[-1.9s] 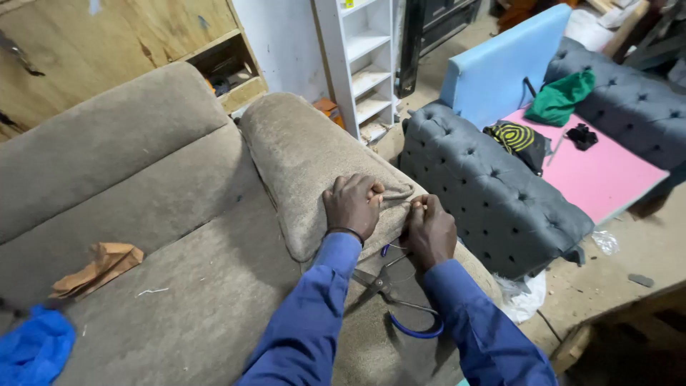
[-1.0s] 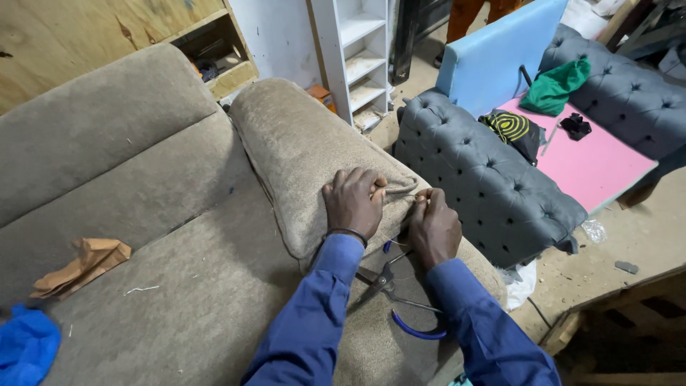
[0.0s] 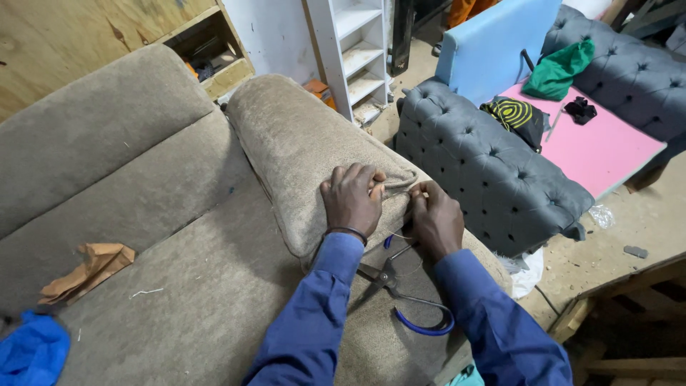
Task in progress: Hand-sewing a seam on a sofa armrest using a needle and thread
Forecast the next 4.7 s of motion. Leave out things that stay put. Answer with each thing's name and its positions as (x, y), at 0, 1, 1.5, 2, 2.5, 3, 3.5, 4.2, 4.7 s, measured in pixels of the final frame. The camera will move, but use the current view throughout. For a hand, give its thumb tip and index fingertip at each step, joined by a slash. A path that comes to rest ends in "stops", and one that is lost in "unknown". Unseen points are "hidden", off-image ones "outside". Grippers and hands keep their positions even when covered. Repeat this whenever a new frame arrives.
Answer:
curved needle with thread: (412, 190) (412, 189) (410, 191) (409, 190) (408, 188) (401, 188) (404, 192) (382, 200) (393, 204)
left hand: (381, 189)/(381, 182) (383, 193)/(384, 181) (388, 191)/(383, 181) (388, 191)/(383, 180) (389, 191)/(383, 180) (388, 191)/(383, 180) (374, 211)/(375, 203) (373, 220)/(372, 211) (388, 205)/(390, 201)
right hand: (415, 194)/(410, 194) (421, 193)/(418, 191) (417, 193)/(416, 193) (418, 192)/(415, 191) (418, 191)/(414, 189) (407, 196)/(406, 192) (414, 196)/(416, 193) (403, 207)/(411, 183) (412, 209)/(409, 192)

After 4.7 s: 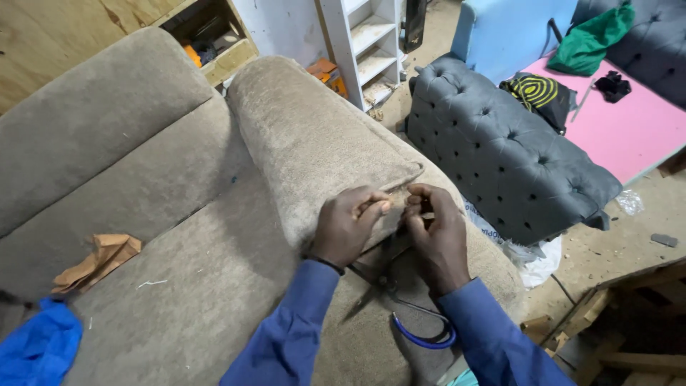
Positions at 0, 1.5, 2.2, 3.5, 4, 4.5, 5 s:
blue-handled scissors: (394, 287) (405, 299) (359, 314) (248, 319) stops
curved needle with thread: (394, 200) (433, 200) (414, 204) (416, 218) (433, 190) (424, 185) (426, 187)
left hand: (389, 203)/(391, 198) (412, 273)/(411, 242) (356, 310)/(354, 304) (359, 270)/(355, 268) (388, 209)/(378, 211) (384, 204)/(376, 210) (383, 203)/(375, 211)
right hand: (416, 205)/(413, 187) (449, 201)/(438, 214) (429, 203)/(420, 216) (433, 215)/(422, 228) (438, 194)/(432, 188) (427, 188)/(427, 184) (427, 190)/(429, 186)

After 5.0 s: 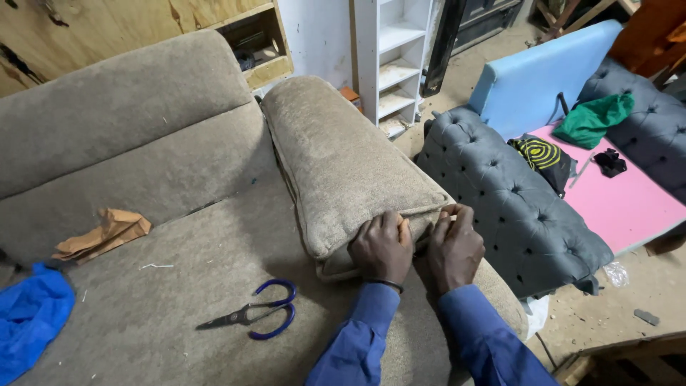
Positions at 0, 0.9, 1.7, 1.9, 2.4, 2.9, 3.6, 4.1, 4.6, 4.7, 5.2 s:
curved needle with thread: (446, 216) (445, 215) (432, 215) (433, 215) (434, 217) (430, 215) (421, 215) (420, 216) (395, 222) (390, 221) (452, 203)
left hand: (405, 222)/(398, 227) (408, 224)/(402, 228) (408, 247)/(415, 226) (408, 247)/(416, 229) (409, 246)/(412, 225) (403, 237)/(407, 226) (402, 229)/(401, 224) (406, 230)/(401, 227) (404, 228)/(388, 235) (393, 219)/(389, 231) (451, 261)/(432, 260)
right hand: (447, 218)/(449, 215) (446, 216)/(446, 217) (441, 217)/(437, 223) (441, 221)/(432, 229) (435, 220)/(430, 224) (420, 221)/(422, 221) (426, 215)/(426, 213) (429, 216)/(431, 215) (397, 250)/(396, 222) (387, 248)/(382, 232) (468, 204)/(449, 215)

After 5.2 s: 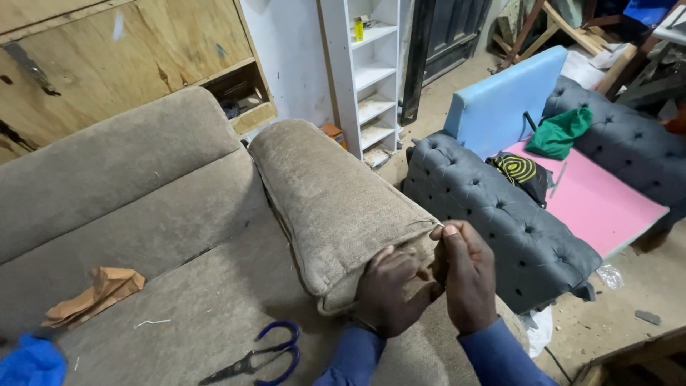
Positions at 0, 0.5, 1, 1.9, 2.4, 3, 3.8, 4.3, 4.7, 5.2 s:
curved needle with thread: (435, 227) (432, 232) (418, 240) (418, 243) (414, 244) (414, 243) (404, 245) (407, 245) (399, 245) (382, 255)
left hand: (442, 283)/(425, 283) (426, 267)/(400, 283) (396, 254)/(385, 238) (390, 242)/(386, 236) (391, 243)/(386, 237) (390, 243)/(385, 235) (391, 245)/(385, 237) (377, 262)/(385, 253) (385, 262)/(385, 258) (374, 273)/(374, 270)
right hand: (450, 227)/(434, 239) (447, 234)/(432, 243) (434, 245)/(430, 244) (428, 247)/(426, 245) (422, 247)/(418, 245) (420, 247)/(415, 243) (415, 249)/(408, 246) (420, 251)/(424, 253) (407, 245)/(411, 245) (381, 279)/(377, 257)

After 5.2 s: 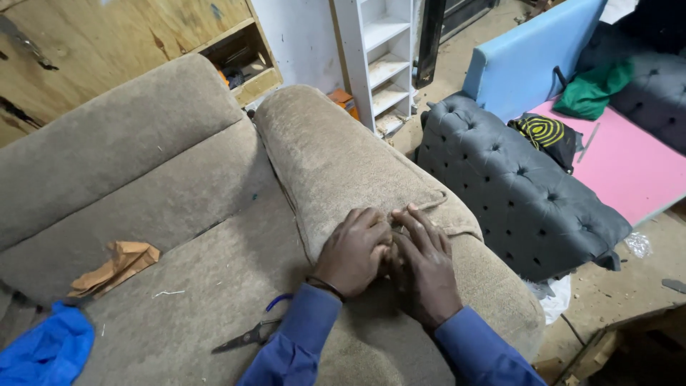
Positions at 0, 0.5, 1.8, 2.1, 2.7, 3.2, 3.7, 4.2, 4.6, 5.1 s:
curved needle with thread: (390, 229) (378, 241) (452, 212) (454, 208) (497, 191) (466, 209) (444, 221) (444, 212) stops
left hand: (382, 247)/(382, 245) (375, 248)/(375, 248) (431, 253)/(436, 247) (426, 240)/(430, 230) (407, 209)/(403, 215) (458, 236)/(447, 262) (377, 259)/(372, 274) (430, 260)/(420, 249) (444, 261)/(427, 236) (441, 263)/(425, 236)
right hand: (389, 255)/(385, 231) (380, 273)/(379, 250) (468, 215)/(464, 215) (472, 210)/(470, 210) (512, 191)/(504, 191) (563, 226)/(545, 228) (451, 224)/(448, 220) (445, 210)/(446, 210) stops

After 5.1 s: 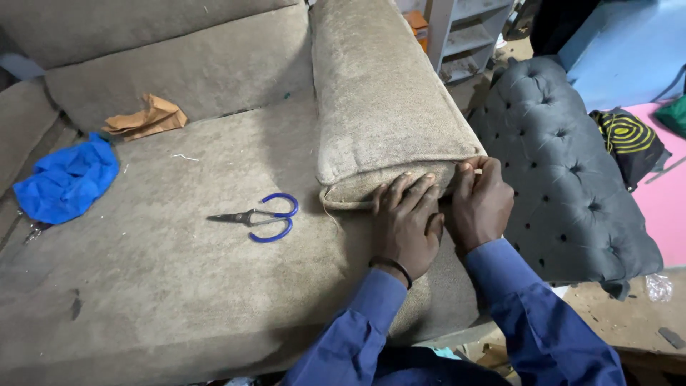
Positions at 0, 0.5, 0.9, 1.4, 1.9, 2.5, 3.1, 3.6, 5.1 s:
curved needle with thread: (469, 169) (456, 172) (464, 188) (468, 171) (468, 170) (468, 171) (465, 169) (470, 170) (450, 197)
left hand: (443, 217)/(439, 186) (440, 215)/(431, 190) (420, 206)/(413, 192) (437, 207)/(419, 166) (436, 209)/(418, 166) (433, 209)/(420, 167) (434, 206)/(421, 163) (435, 206)/(419, 165) (424, 197)/(424, 167)
right hand: (469, 168)/(471, 170) (462, 172)/(461, 174) (474, 190)/(471, 192) (468, 170)/(470, 171) (468, 171)/(470, 171) (466, 171)/(469, 171) (466, 169)/(465, 169) (472, 169)/(471, 167) (458, 204)/(453, 203)

